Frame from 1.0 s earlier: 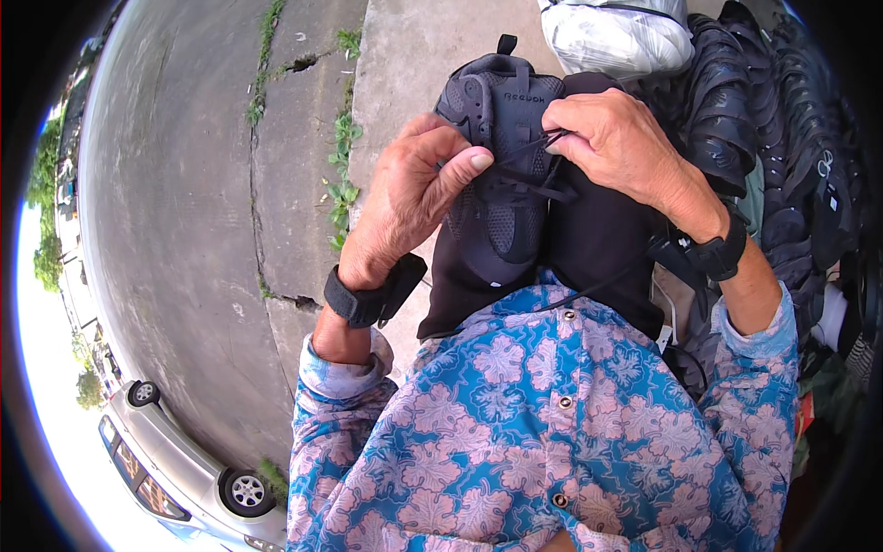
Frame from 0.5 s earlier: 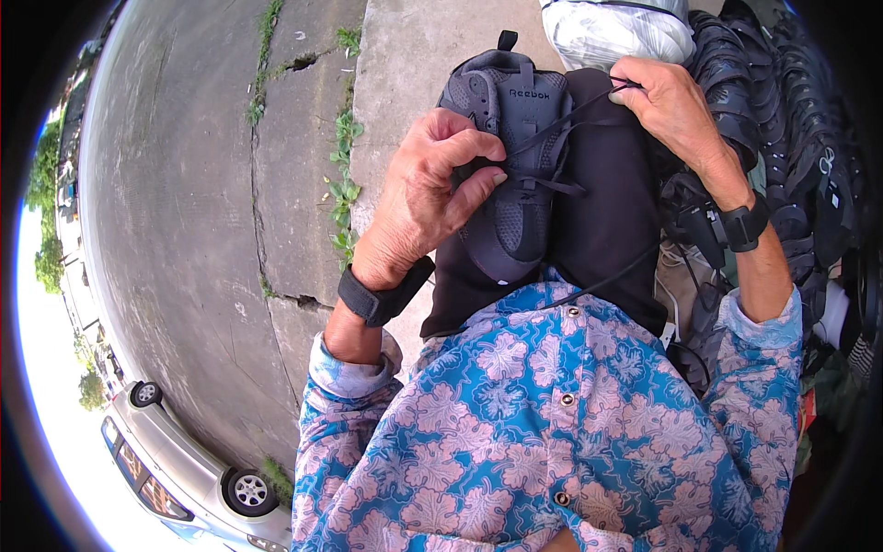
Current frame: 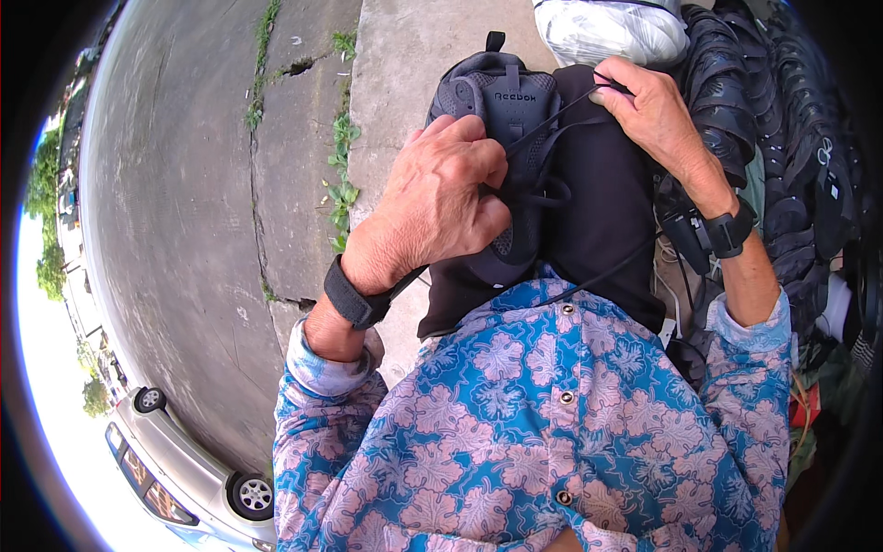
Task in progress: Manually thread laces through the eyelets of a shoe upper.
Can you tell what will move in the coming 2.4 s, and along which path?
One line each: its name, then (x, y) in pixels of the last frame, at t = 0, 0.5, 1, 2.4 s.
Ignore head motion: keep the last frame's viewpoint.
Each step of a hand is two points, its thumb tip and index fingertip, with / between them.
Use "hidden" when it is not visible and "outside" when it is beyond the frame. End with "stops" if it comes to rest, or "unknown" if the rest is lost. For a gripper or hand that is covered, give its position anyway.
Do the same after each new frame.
black shoelace: (541, 128) (535, 127) (534, 127) (539, 174)
left hand: (479, 185)/(486, 177) (483, 166)/(486, 154) (477, 172)/(483, 161) (492, 173)/(493, 159)
right hand: (596, 90)/(602, 77) (597, 89)/(600, 71) (614, 66)/(612, 53) (562, 171)/(571, 165)

